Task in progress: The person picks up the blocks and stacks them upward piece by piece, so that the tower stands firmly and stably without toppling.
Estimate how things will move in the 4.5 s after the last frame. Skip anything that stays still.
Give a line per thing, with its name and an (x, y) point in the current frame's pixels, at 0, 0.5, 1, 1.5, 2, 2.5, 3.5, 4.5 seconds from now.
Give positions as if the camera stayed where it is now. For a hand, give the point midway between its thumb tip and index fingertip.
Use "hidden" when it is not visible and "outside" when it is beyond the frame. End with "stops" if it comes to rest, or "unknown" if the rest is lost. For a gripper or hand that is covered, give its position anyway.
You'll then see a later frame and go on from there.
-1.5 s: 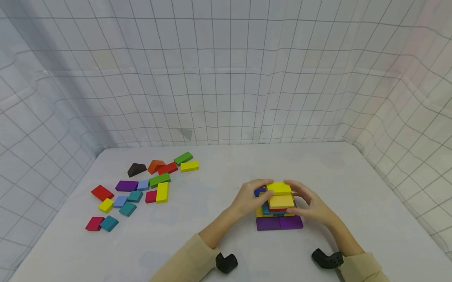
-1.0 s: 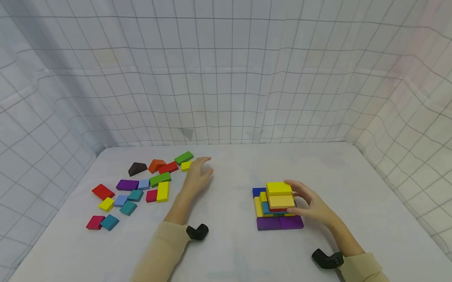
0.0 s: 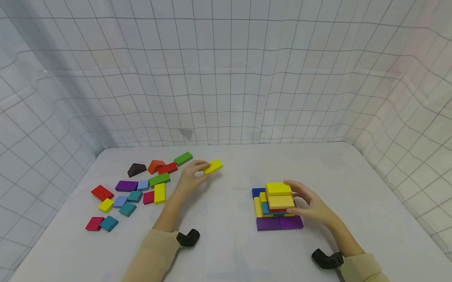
yellow rectangular block: (213, 167) (271, 194) (281, 201) stops
left hand: (204, 170) (258, 198) (269, 205) (270, 204) (268, 197) (268, 196) (265, 194) (161, 192)

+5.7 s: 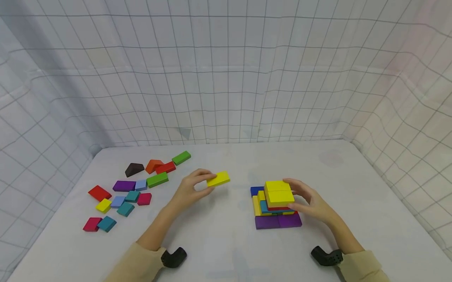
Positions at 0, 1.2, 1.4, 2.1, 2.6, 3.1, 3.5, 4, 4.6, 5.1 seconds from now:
yellow rectangular block: (218, 179) (279, 183) stops
green rectangular block: (157, 179) (157, 179) (157, 179) (157, 179) (157, 179) (158, 179) (167, 174) (233, 183) (273, 198) (279, 195)
left hand: (208, 183) (268, 185) (268, 185) (255, 179) (167, 174) (148, 180) (157, 177) (222, 186) (262, 201) (268, 198)

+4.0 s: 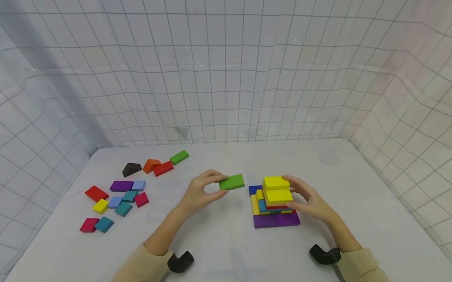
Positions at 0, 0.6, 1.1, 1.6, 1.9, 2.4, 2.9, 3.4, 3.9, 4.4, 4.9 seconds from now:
green rectangular block: (232, 183) (272, 197) (277, 194) stops
red rectangular block: (163, 168) (163, 168) (163, 168) (163, 168) (163, 168) (163, 168) (163, 168) (163, 168) (163, 169) (173, 164) (240, 169)
left hand: (220, 186) (261, 200) (266, 197) (268, 196) (265, 191) (264, 192) (264, 192) (181, 162) (153, 170) (164, 166) (229, 171)

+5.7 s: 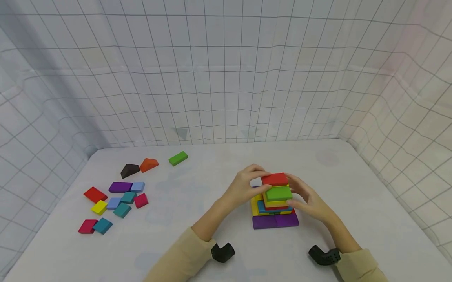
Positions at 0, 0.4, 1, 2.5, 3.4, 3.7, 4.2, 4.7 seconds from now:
green rectangular block: (178, 158) (178, 158) (178, 158) (206, 157) (277, 193) stops
left hand: (263, 182) (265, 182) (266, 181) (194, 161) (262, 197) (265, 196) stops

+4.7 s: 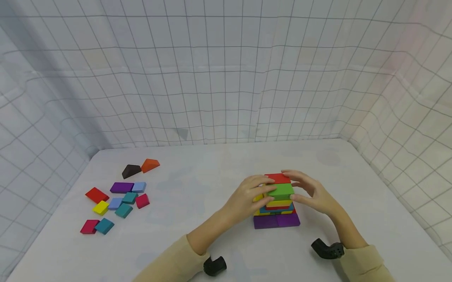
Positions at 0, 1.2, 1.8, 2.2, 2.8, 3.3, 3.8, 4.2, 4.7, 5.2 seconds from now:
crimson square block: (143, 201) (143, 201) (147, 202) (150, 203) (226, 173) (266, 174) (270, 175) stops
left hand: (268, 195) (143, 196) (143, 202) (146, 202) (221, 176) (262, 176) (264, 176) (263, 175) (263, 176) (225, 176)

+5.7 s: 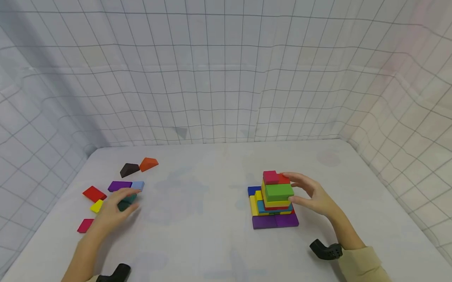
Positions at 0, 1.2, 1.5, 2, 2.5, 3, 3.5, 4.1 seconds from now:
teal square block: (124, 206) (134, 208) (137, 212) (174, 187) (261, 166) (286, 173) (283, 176) (283, 176)
left hand: (135, 198) (133, 209) (133, 212) (168, 189) (253, 169) (278, 174) (275, 177) (265, 177)
right hand: (280, 187) (280, 186) (280, 186) (279, 186) (279, 185) (285, 178) stops

